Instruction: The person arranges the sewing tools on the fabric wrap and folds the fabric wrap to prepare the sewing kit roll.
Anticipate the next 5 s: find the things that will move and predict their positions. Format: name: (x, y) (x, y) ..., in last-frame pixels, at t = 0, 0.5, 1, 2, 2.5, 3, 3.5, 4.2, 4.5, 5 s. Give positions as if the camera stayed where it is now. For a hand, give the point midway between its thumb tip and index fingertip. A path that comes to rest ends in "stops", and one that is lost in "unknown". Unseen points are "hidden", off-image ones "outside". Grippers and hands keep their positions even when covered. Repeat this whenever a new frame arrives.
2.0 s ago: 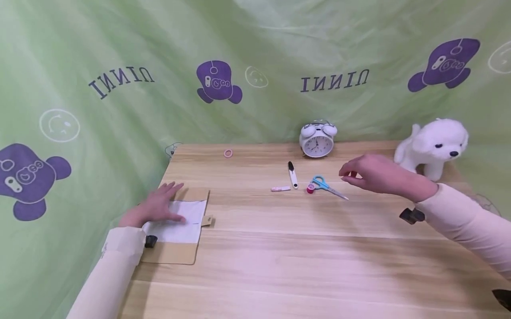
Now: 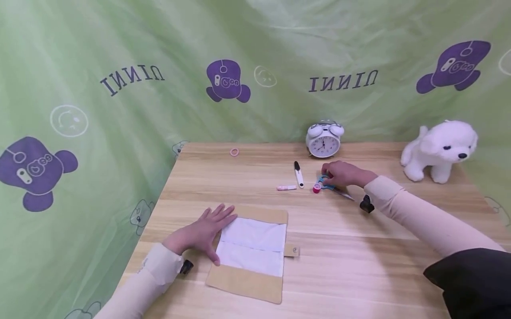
tan fabric wrap with white lining: (251, 248) (269, 243) (271, 242) (289, 235) stops
blue-handled scissors: (332, 187) (343, 185) (346, 147) (273, 190) (266, 208) (263, 215) (264, 223) (263, 229) (263, 229) (261, 234)
left hand: (228, 242) (245, 241) (242, 239) (260, 229) stops
right hand: (325, 181) (336, 179) (344, 140) (271, 179) (264, 196) (260, 202) (262, 210) (261, 216) (261, 217) (261, 221)

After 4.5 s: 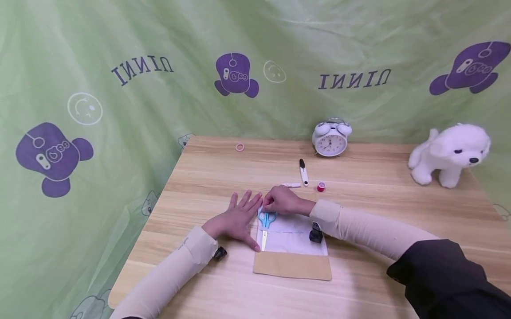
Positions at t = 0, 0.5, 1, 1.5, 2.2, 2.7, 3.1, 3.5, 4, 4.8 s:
red thread spool: (321, 187) (321, 187) (321, 187) (321, 187) (310, 163) (282, 211) (279, 220) (276, 222) (275, 225) (275, 226)
right hand: (264, 213) (264, 217) (278, 191) (324, 178) (310, 165) (280, 214) (277, 223) stops

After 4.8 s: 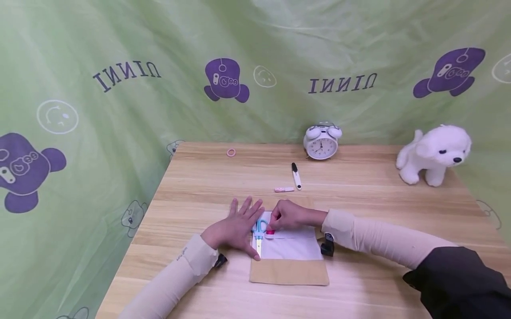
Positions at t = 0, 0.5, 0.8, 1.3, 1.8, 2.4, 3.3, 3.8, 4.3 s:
white thread snips with black cap: (296, 176) (296, 176) (296, 176) (296, 176) (296, 176) (295, 177) (289, 167) (278, 210) (279, 217)
right hand: (270, 231) (270, 234) (268, 235) (278, 195) (310, 154) (296, 170) (289, 159) (276, 201) (277, 203)

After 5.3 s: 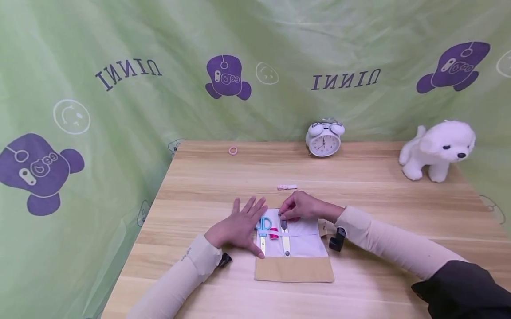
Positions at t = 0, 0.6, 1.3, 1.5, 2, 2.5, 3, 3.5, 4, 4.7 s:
small pink seam ripper: (287, 187) (287, 187) (287, 187) (287, 187) (287, 187) (287, 187) (287, 187) (294, 177) (301, 189) (294, 221)
right hand: (281, 219) (282, 222) (284, 227) (284, 229) (286, 221) (294, 188) (293, 189) (299, 182) (301, 190) (293, 219)

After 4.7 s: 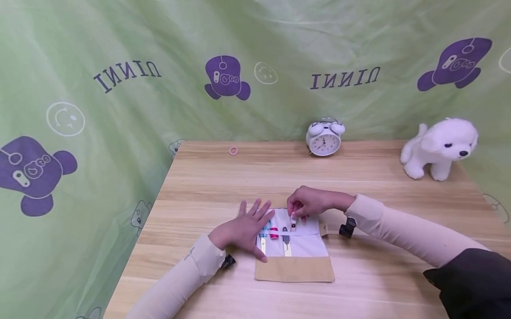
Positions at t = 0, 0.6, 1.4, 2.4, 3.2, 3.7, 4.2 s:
tan fabric wrap with white lining: (292, 234) (292, 234) (292, 234) (292, 234) (290, 233) (296, 226) (301, 212)
small pink seam ripper: (294, 221) (293, 222) (293, 229) (304, 203) stops
right hand: (293, 219) (293, 218) (293, 225) (297, 206) (323, 267) (336, 229) (323, 191)

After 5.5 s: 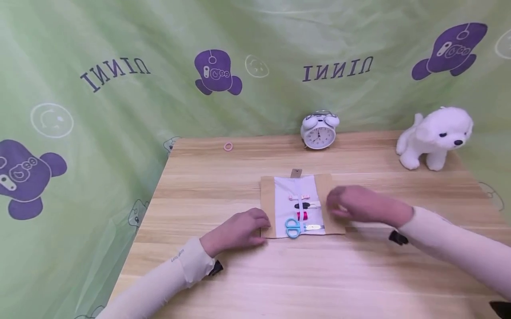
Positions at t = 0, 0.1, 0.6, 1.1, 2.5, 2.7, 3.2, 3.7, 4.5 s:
tan fabric wrap with white lining: (300, 206) (300, 206) (299, 205) (299, 200) (300, 196) stops
left hand: (268, 237) (270, 236) (269, 234) (265, 224) (268, 208) (270, 213) (268, 216) (268, 210) (265, 200)
right hand: (329, 210) (335, 226) (337, 229) (338, 217) (334, 200) (334, 202) (338, 209) (336, 208) (336, 200)

